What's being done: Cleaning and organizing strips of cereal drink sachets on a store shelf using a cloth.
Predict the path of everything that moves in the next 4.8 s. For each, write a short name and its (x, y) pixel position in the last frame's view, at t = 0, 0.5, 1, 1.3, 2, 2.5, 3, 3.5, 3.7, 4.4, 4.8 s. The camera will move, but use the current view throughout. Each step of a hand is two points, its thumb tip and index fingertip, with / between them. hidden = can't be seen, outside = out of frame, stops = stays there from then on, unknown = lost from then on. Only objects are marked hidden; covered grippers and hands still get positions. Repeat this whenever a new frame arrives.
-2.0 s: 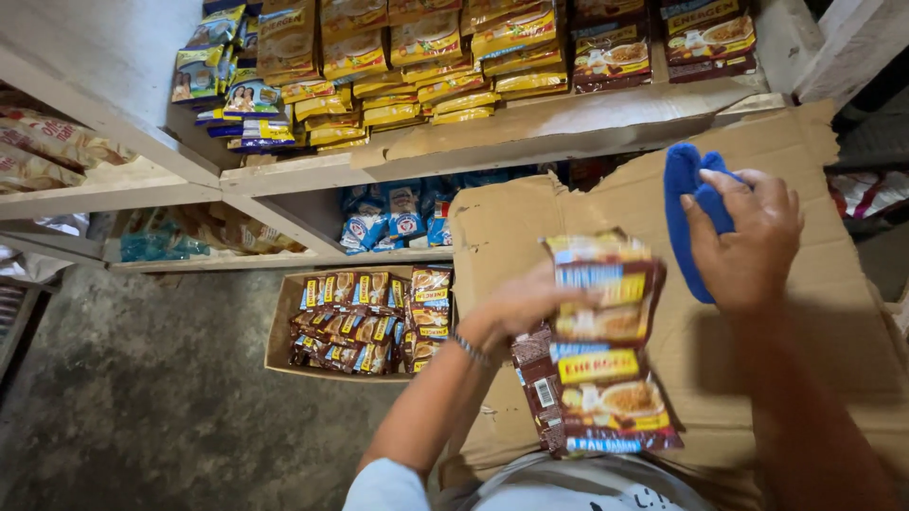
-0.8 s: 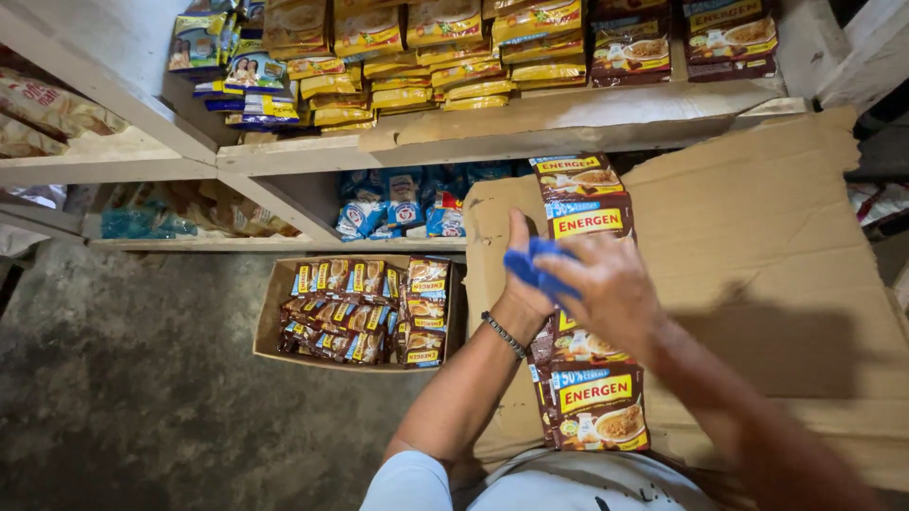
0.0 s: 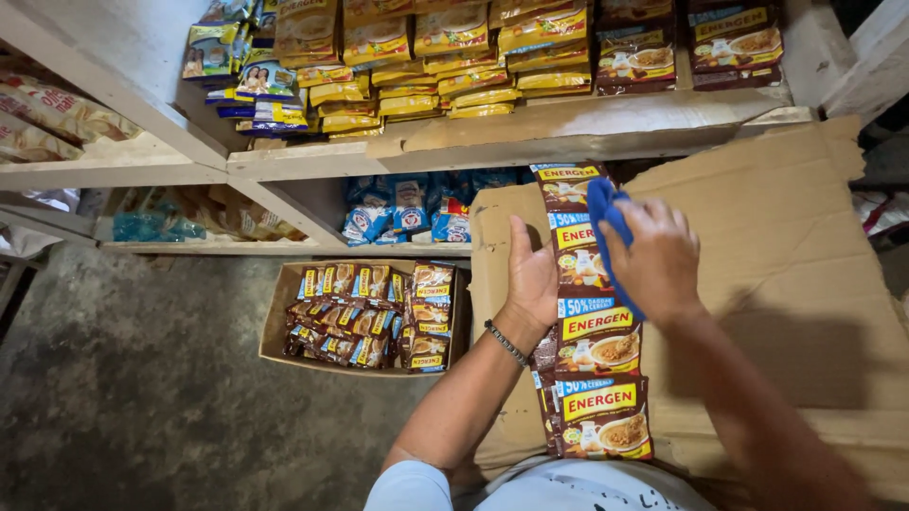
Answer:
blue cloth: (609, 234) (542, 263) (615, 188) (640, 254) (651, 198) (720, 214) (676, 219) (581, 264) (626, 248) (603, 234) (581, 243)
strip of brown Energen sachets: (591, 312) (592, 350) (592, 308) (589, 307) (603, 314) (604, 330) (632, 326) (607, 361) (612, 326) (604, 332) (605, 333)
left hand: (510, 217)/(584, 214) (510, 228)/(551, 232) (522, 214)/(584, 215) (530, 218)/(579, 219) (568, 228)/(606, 235) (598, 339)/(608, 335) (573, 226)/(630, 227) (529, 238)/(609, 250) (526, 237)/(631, 245) (515, 235)/(597, 237) (505, 231)/(579, 233)
right hand: (604, 228)/(617, 211) (550, 278)/(540, 249) (608, 183)/(616, 160) (635, 252)/(642, 230) (651, 194)/(661, 170) (720, 200)/(741, 168) (675, 217)/(688, 190) (581, 296)/(571, 262) (622, 266)/(623, 242) (601, 265)/(601, 235) (590, 264)/(579, 237)

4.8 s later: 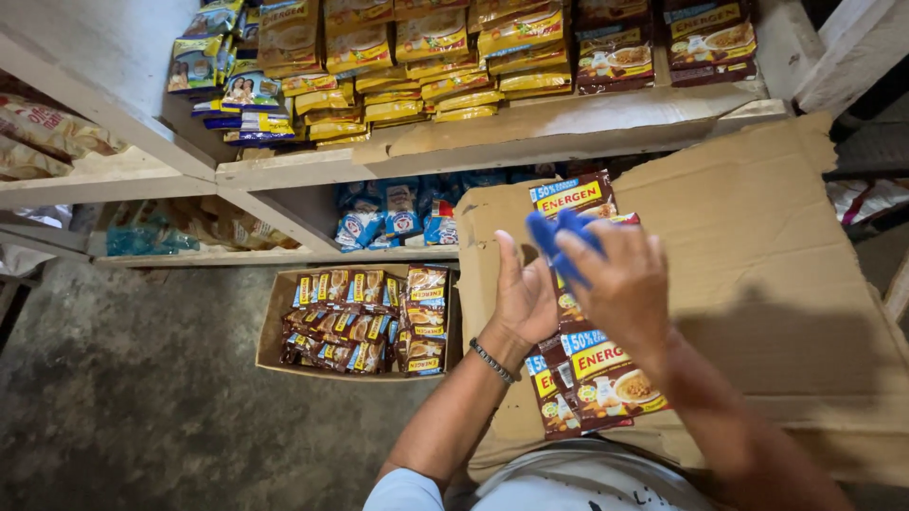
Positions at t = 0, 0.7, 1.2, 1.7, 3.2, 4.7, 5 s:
blue cloth: (562, 241) (588, 256) (557, 262) (674, 204) (563, 274) (704, 213) (735, 206)
strip of brown Energen sachets: (588, 329) (592, 324) (594, 338) (595, 308) (578, 307) (601, 330) (597, 307)
left hand: (488, 232)/(560, 232) (511, 236)/(581, 240) (508, 244)/(569, 247) (526, 236)/(590, 236) (523, 249)/(591, 245) (578, 404)/(599, 380) (573, 287)/(594, 285)
right hand: (572, 262)/(560, 235) (592, 284)/(582, 254) (573, 288)/(552, 261) (661, 206)/(672, 179) (571, 307)/(554, 285) (731, 178)/(718, 161) (783, 167)/(743, 141)

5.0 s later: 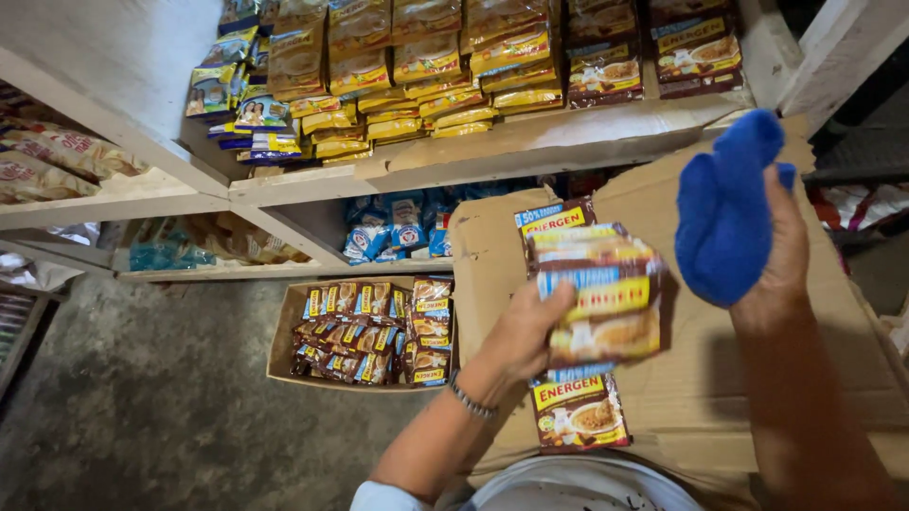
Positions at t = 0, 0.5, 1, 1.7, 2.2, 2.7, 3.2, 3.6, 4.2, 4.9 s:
blue cloth: (727, 210) (684, 214) (557, 276) (555, 226) (518, 302) (579, 235) (622, 272) (643, 328) (524, 261) (651, 255)
strip of brown Energen sachets: (594, 309) (613, 311) (572, 328) (590, 326) (588, 282) (586, 316) (586, 316) (581, 314) (582, 330) (592, 311)
left hand: (570, 289)/(592, 288) (604, 271)/(622, 259) (521, 249)/(571, 263) (552, 257)/(585, 261) (552, 258)/(585, 262) (546, 258)/(583, 257) (538, 255)/(587, 253) (551, 252)/(607, 250) (515, 251)/(577, 252) (541, 275)/(597, 276)
right hand: (770, 171)/(732, 147) (693, 201)/(711, 181) (563, 307)/(549, 280) (570, 247)/(556, 222) (532, 325)/(517, 305) (596, 257)/(581, 229) (625, 289)/(621, 265) (662, 343)/(647, 317) (526, 274)/(522, 253) (653, 264)/(662, 241)

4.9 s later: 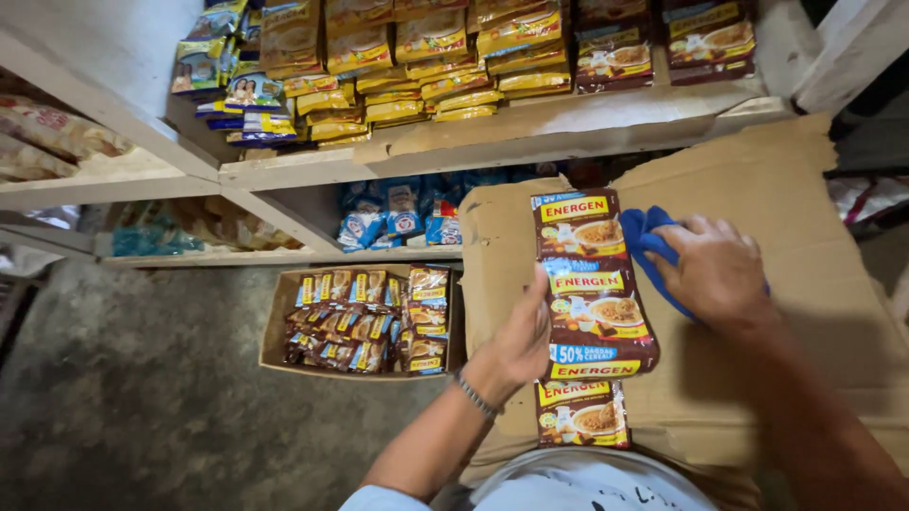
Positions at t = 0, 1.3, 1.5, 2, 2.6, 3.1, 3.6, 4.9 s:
blue cloth: (652, 248) (735, 212) (691, 235) (581, 263) (646, 227) (559, 282) (643, 219) (663, 264)
strip of brown Energen sachets: (592, 305) (618, 308) (615, 325) (594, 337) (599, 309) (597, 270) (599, 292) (598, 292)
left hand: (541, 268)/(597, 269) (609, 271)/(623, 276) (593, 270)/(629, 287) (530, 244)/(621, 251) (521, 248)/(618, 242) (496, 230)/(572, 225) (504, 217)/(606, 216) (543, 232)/(597, 232)
right hand: (654, 257)/(664, 234) (732, 209)/(755, 182) (694, 235)/(711, 202) (577, 296)/(580, 268) (632, 240)/(650, 217) (570, 311)/(554, 285) (636, 244)/(648, 217) (649, 268)/(666, 250)

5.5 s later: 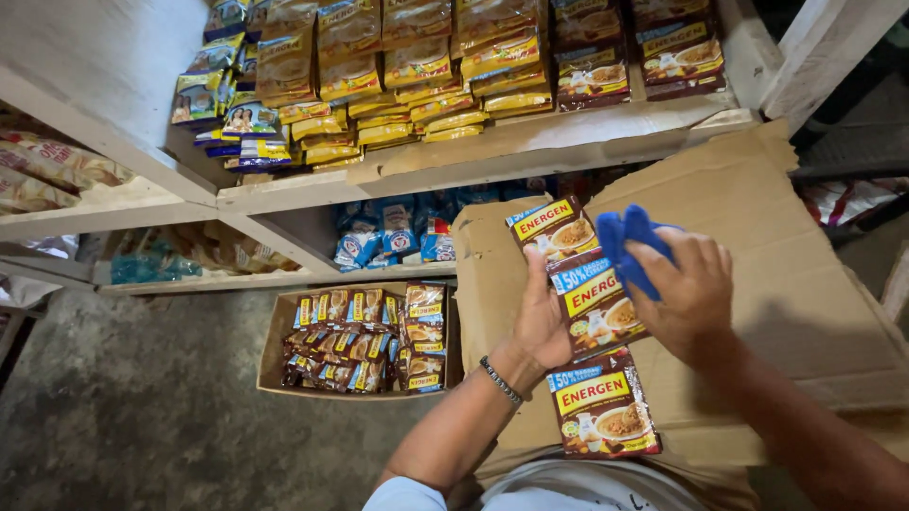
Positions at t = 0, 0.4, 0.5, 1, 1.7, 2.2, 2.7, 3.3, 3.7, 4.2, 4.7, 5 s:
blue cloth: (631, 248) (530, 324) (531, 316) (613, 224) (641, 235) (596, 243) (696, 255) (583, 215) (554, 290) (599, 209) (548, 255) (555, 298)
strip of brown Energen sachets: (594, 312) (597, 291) (596, 287) (595, 323) (596, 326) (616, 345) (602, 330) (607, 336) (607, 351) (608, 335) (606, 346) (605, 332)
left hand: (523, 250)/(611, 255) (516, 245)/(590, 264) (517, 253)/(583, 273) (576, 326)/(592, 329) (590, 389)/(574, 358) (586, 313)/(571, 330) (579, 256)/(579, 238) (524, 217)/(588, 220) (510, 229)/(570, 248) (517, 237)/(581, 233) (508, 245)/(568, 246) (507, 240)/(577, 248)
right hand: (630, 275)/(630, 244) (548, 341)/(523, 327) (545, 337)/(525, 324) (619, 247)/(615, 220) (639, 236)/(648, 212) (614, 281)/(596, 254) (684, 245)/(688, 226) (584, 246)/(588, 220) (560, 321)/(550, 299) (594, 219)/(604, 205) (549, 286)/(548, 259) (570, 325)/(559, 301)

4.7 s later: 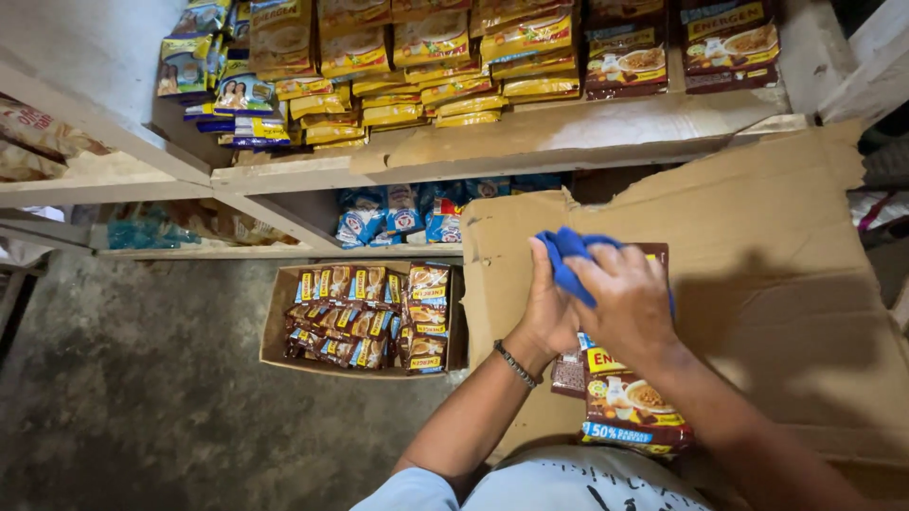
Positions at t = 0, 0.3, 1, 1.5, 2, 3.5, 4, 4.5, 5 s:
blue cloth: (571, 258) (576, 309) (639, 229) (633, 305) (571, 298) (595, 209) (589, 281) (662, 315) (733, 305)
strip of brown Energen sachets: (628, 362) (628, 347) (621, 346) (624, 350) (622, 356) (622, 343) (621, 354) (630, 357) (639, 370)
left hand: (526, 242)/(593, 247) (525, 237)/(603, 251) (573, 244)/(615, 256) (550, 237)/(617, 249) (531, 240)/(611, 258) (542, 241)/(621, 249) (540, 243)/(610, 255) (607, 281)/(640, 292) (627, 360)/(646, 340)
right hand: (570, 292)/(570, 263) (590, 339)/(581, 314) (635, 249)/(643, 223) (657, 339)/(632, 312) (593, 316)/(567, 309) (596, 221)/(600, 200) (595, 308)/(596, 284) (662, 338)/(673, 311) (730, 308)/(748, 283)

